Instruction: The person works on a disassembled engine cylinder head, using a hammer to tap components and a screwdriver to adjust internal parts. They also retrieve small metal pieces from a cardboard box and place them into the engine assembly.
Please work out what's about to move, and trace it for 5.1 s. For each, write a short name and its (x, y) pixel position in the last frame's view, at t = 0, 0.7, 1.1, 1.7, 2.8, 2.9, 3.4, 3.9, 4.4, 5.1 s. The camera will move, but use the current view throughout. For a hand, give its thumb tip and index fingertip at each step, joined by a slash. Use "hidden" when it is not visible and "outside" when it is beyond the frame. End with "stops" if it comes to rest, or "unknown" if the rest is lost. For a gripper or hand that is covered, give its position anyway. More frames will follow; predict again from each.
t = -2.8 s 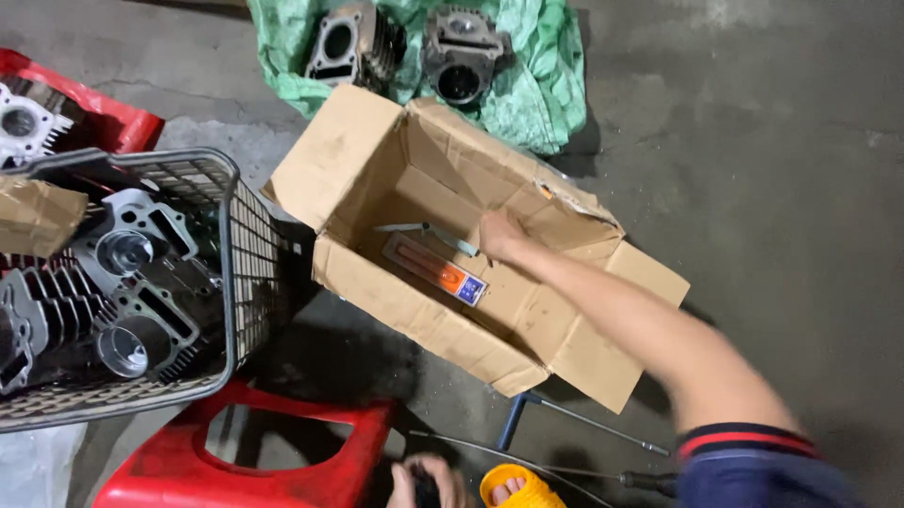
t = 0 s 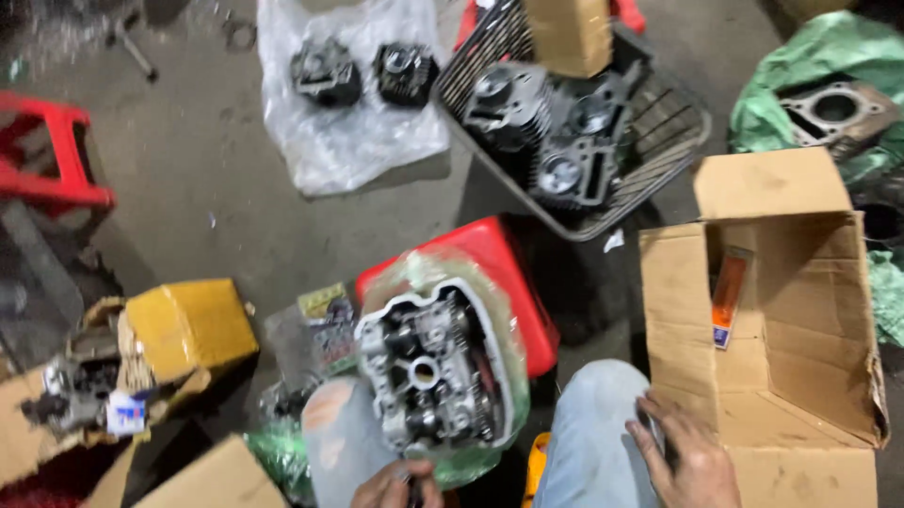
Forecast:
bunch of dark metal bolts: hidden (381, 480) (360, 470) (304, 448) (304, 456) (304, 457) (329, 478) (317, 458) (290, 448) (315, 478)
right hand: (624, 429)/(635, 404) (428, 493)/(425, 452) (392, 460)/(387, 452) (378, 364)/(367, 353) (369, 318)/(376, 305) (372, 328)/(379, 304) (304, 490)/(293, 455) (396, 361)/(399, 350) (404, 370)/(384, 345) (344, 444)/(339, 421)

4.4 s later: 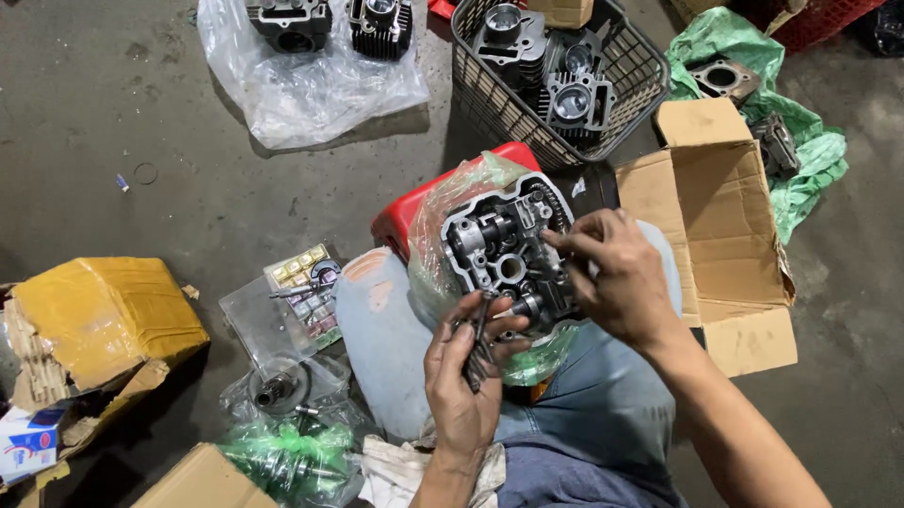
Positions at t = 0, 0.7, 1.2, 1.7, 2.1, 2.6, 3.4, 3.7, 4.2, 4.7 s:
bunch of dark metal bolts: (477, 346) (508, 367) (480, 366) (495, 335) (503, 344) (514, 353) (482, 361) (491, 349) (514, 361) (433, 342)
left hand: (470, 329)/(479, 292) (504, 342)/(521, 314) (478, 343)/(494, 313) (495, 341)/(498, 306) (508, 346)/(508, 315) (497, 346)/(516, 338) (479, 336)/(486, 298) (482, 333)/(490, 310) (514, 349)/(520, 338) (456, 333)/(445, 290)
right hand: (566, 259)/(549, 239) (561, 310)/(556, 290) (584, 281)/(592, 274) (582, 285)/(575, 256) (617, 318)/(628, 307) (584, 327)/(590, 326) (585, 283)/(593, 278) (587, 290)/(587, 277) (565, 338)/(555, 304) (540, 315)/(546, 299)

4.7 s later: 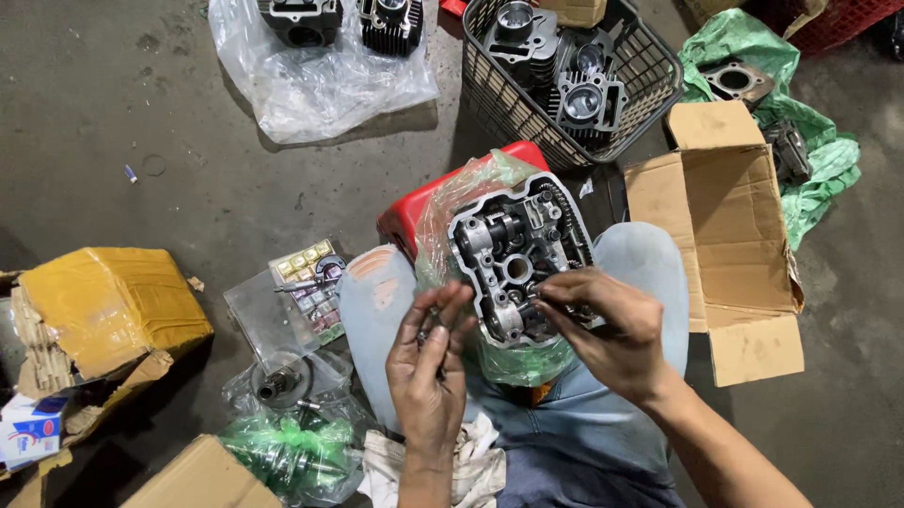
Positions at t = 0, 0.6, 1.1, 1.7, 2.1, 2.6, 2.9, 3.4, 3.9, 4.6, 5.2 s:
bunch of dark metal bolts: (431, 341) (441, 327) (447, 328) (427, 342) (451, 352) (407, 315) (415, 335) (427, 363) (413, 352) (416, 359) hidden
left hand: (454, 332)/(443, 289) (434, 325)/(445, 311) (446, 328)/(442, 307) (449, 328)/(448, 312) (484, 341)/(476, 327) (414, 317)/(393, 278) (352, 326)/(404, 273) (360, 345)/(422, 283) (396, 322)/(406, 293) (373, 328)/(409, 299) (380, 388)/(416, 305)
right hand: (540, 316)/(546, 300) (535, 349)/(526, 338) (537, 322)/(542, 305) (520, 316)/(506, 298) (505, 350)/(502, 317) (528, 343)/(539, 325) (508, 348)/(515, 336) (438, 338)/(428, 308) (494, 253)/(502, 238) (516, 311)/(490, 275) (501, 272)/(488, 254)

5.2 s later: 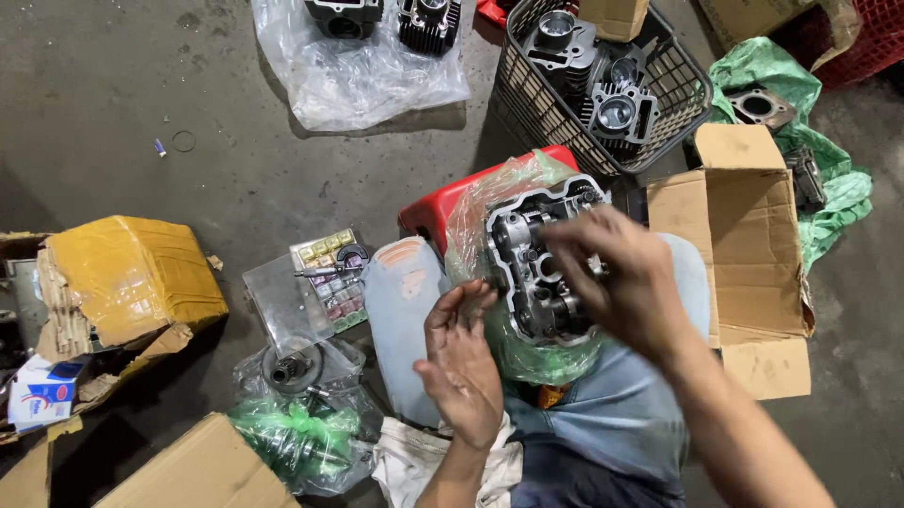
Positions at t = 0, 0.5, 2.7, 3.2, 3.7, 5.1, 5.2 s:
blue T-handle socket wrench: hidden hidden (841, 477) (881, 346) (735, 259) (778, 166) (776, 163)
left hand: (428, 366)/(464, 292) (449, 447)/(444, 428) unknown
right hand: (546, 268)/(536, 250) (524, 228)/(531, 216) (852, 485)/(859, 482) outside (738, 261)/(735, 262) (760, 202)/(771, 194) (758, 200)/(765, 197)

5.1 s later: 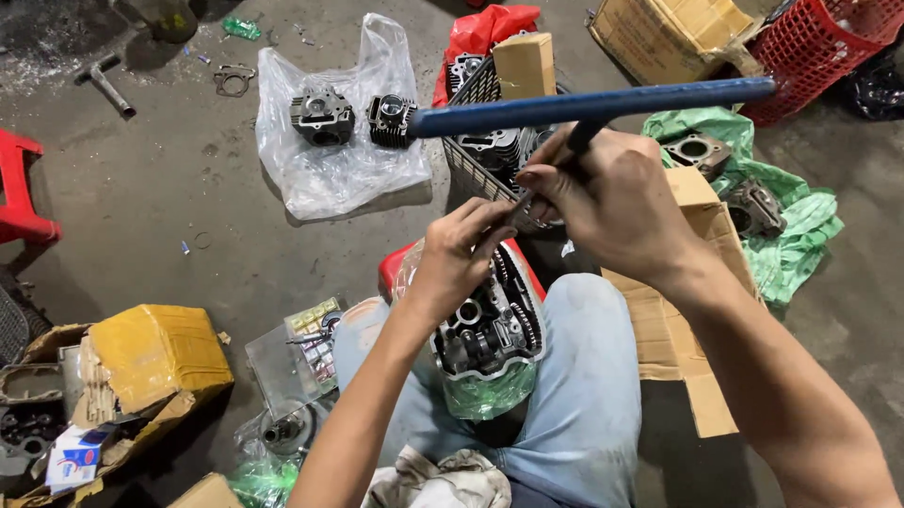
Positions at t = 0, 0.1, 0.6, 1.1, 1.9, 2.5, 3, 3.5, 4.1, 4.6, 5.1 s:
blue T-handle socket wrench: (565, 152) (561, 151) (529, 154) (511, 184) (512, 175) (524, 181) (533, 169) (545, 165) (529, 196) (483, 245) (474, 263)
left hand: (509, 233)/(515, 209) (507, 231)/(513, 207) (511, 234)/(506, 195) (494, 241)/(496, 225) (489, 220)/(489, 202) (529, 216)/(517, 202) (516, 215)/(516, 193) (520, 214)/(523, 188) (503, 261)/(500, 237) (475, 292)/(466, 259) (484, 305)/(465, 258)
right hand: (530, 177)/(534, 170) (524, 175)/(528, 172) (503, 186)/(505, 143) (531, 183)/(530, 145) (544, 181)/(528, 133) (505, 179)/(531, 126) (525, 173)/(512, 137) (538, 186)/(524, 109) (512, 209)/(500, 186) (474, 269)/(455, 241) (460, 302)/(459, 245)

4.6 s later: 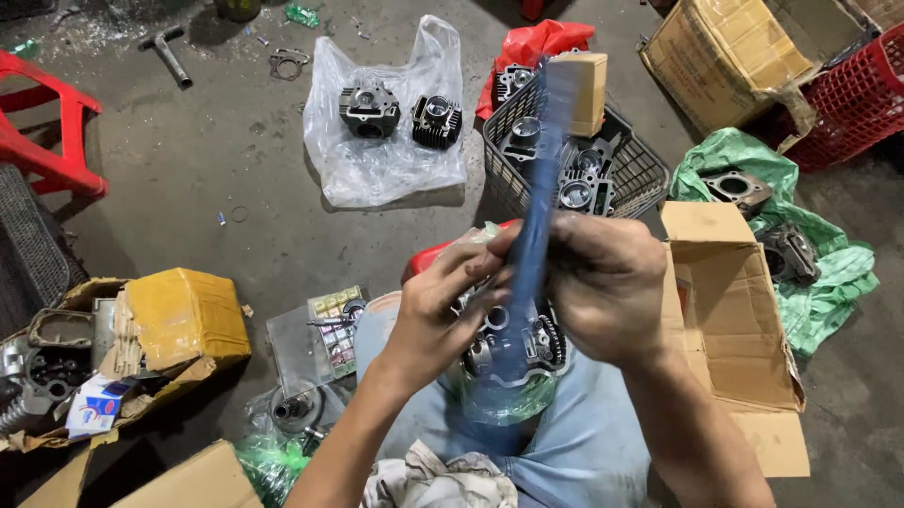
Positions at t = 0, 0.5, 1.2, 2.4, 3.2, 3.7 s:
blue T-handle socket wrench: (528, 254) (518, 270) (517, 268) (518, 267) (537, 271) (520, 224)
left hand: (510, 301)/(507, 266) (518, 315)/(506, 265) (508, 283)/(498, 289) (496, 300)/(500, 274) (503, 294)/(509, 286) (495, 269)/(509, 251)
right hand: (520, 275)/(507, 244) (502, 306)/(513, 248) (503, 290)/(517, 247) (510, 278)/(513, 249) (513, 292)/(499, 257) (508, 248)/(498, 219)

